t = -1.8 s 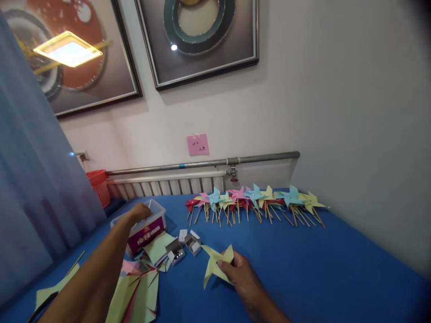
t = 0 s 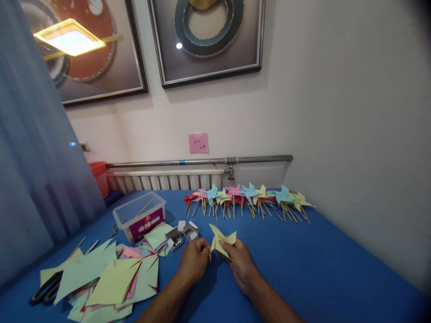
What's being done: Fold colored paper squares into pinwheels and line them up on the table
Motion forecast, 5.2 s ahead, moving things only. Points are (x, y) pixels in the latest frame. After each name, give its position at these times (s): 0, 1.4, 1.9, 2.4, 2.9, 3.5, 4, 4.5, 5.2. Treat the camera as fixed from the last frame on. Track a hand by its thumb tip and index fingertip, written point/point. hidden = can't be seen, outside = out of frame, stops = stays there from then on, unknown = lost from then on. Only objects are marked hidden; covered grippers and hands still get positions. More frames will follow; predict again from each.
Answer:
yellow paper pinwheel: (222, 241) (230, 235) (223, 226) (226, 193) stops
thin wooden stick: hidden (214, 249) (210, 242) (219, 224) (227, 210) stops
yellow paper square with slits: (114, 281) (114, 281) (114, 281) (114, 281) (114, 281) (114, 281) (114, 281) (115, 275) (117, 272)
left hand: (209, 248)/(209, 254) (207, 249)/(210, 255) (202, 246)/(206, 252) (223, 209)/(225, 211) (222, 248)/(225, 253) (217, 265)/(217, 267) (131, 284)/(137, 284) (113, 292)/(119, 295) (119, 287)/(119, 292)
right hand: (217, 238)/(220, 236) (227, 233)/(227, 233) (239, 223)/(235, 225) (237, 227)/(232, 236) (234, 226)/(233, 239) (218, 238)/(221, 249) stops

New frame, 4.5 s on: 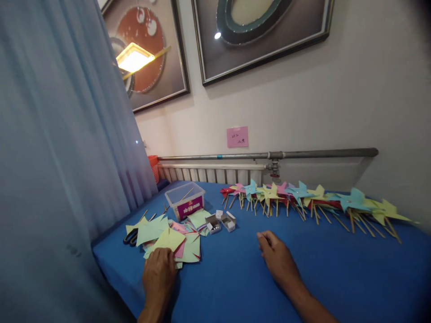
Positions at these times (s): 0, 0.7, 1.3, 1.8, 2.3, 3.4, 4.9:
yellow paper square with slits: (169, 240) (170, 239) (167, 239) (160, 235) hidden (258, 227) (256, 240)
left hand: (168, 252)/(172, 256) (172, 250)/(171, 254) (168, 245)/(170, 253) (157, 237)/(159, 239) unknown
right hand: (256, 232)/(260, 245) (258, 232)/(260, 244) (258, 231)/(259, 243) (259, 231)/(260, 243) (258, 231)/(260, 243) (261, 226)/(253, 229) (255, 233)/(252, 232)

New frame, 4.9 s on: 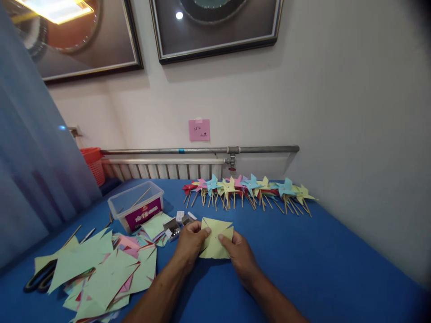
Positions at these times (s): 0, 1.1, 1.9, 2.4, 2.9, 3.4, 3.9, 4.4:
yellow paper square with slits: (216, 239) (205, 230) (208, 234) (207, 233) (211, 238) stops
left hand: (216, 228)/(210, 231) (208, 227)/(206, 224) (213, 232)/(211, 228) (211, 231)/(209, 228) (218, 238)/(215, 233) (217, 236)/(215, 234) (215, 231)/(213, 226) (217, 229)/(215, 230)
right hand: (216, 232)/(213, 229) (215, 237)/(210, 227) (214, 232)/(213, 232) (214, 234)/(211, 235) (213, 236)/(217, 242) (215, 237)/(218, 241) (216, 229)/(213, 226) (213, 232)/(210, 227)

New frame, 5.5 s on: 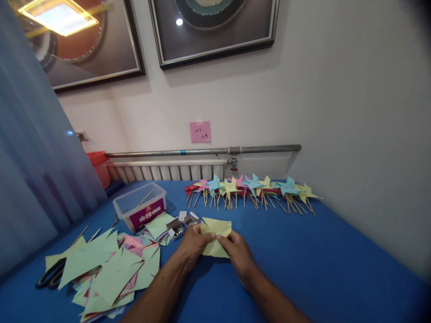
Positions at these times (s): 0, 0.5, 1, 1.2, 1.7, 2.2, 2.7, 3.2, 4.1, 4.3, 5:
yellow paper square with slits: (216, 237) (222, 234) (225, 236) (224, 236) (225, 235) (217, 236) (218, 237) (216, 236) (216, 237) (217, 237) (228, 233)
left hand: (222, 236)/(218, 233) (212, 228)/(217, 232) (214, 231)/(217, 237) (214, 231)/(217, 237) (216, 234)/(221, 236) (219, 233)/(212, 232) (220, 234)/(214, 232) (218, 233)/(212, 231) (220, 235)/(212, 232) (220, 235)/(212, 233) (214, 253)/(228, 242)
right hand: (214, 233)/(211, 230) (219, 230)/(216, 227) (219, 229)/(216, 230) (220, 227)/(218, 233) (221, 228)/(219, 232) (216, 232)/(213, 229) (216, 233)/(214, 232) (214, 233)/(212, 234) (215, 233)/(214, 231) (215, 233)/(214, 232) (225, 230)/(222, 228)

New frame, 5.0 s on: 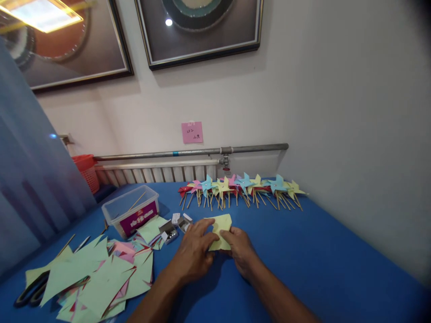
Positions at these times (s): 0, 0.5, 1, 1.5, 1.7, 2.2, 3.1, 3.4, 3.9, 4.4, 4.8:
yellow paper square with slits: (220, 232) (216, 229) (214, 231) (213, 233) (213, 233) (208, 245) (212, 242) (214, 239) (213, 235) (211, 240) (214, 235)
left hand: (207, 254)/(220, 241) (209, 239)/(215, 240) (208, 236)/(209, 239) (206, 236)/(206, 239) (207, 236)/(205, 229) (202, 230)/(206, 231) (206, 233)/(209, 239) (204, 231)/(210, 234) (217, 237)/(207, 237) (214, 238)/(207, 241) (165, 231)/(169, 232)
right hand: (217, 229)/(215, 228) (210, 231)/(210, 230) (208, 232)/(206, 230) (209, 233)/(206, 233) (207, 235)/(204, 232) (205, 243)/(204, 245) (210, 230)/(209, 238) (209, 232)/(210, 236) (208, 231)/(209, 232) (206, 235)/(207, 235) (210, 232)/(210, 233)

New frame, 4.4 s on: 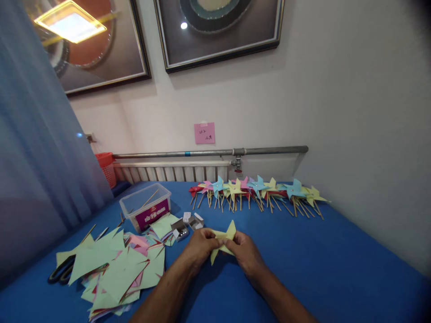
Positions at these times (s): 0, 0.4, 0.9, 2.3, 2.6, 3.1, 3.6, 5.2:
left hand: (225, 240)/(218, 242) (177, 229)/(180, 230) (180, 230)/(181, 233) (179, 227)/(181, 230) (179, 228)/(181, 230) (180, 228)/(183, 231) (181, 223)/(180, 231) (213, 232)/(207, 233)

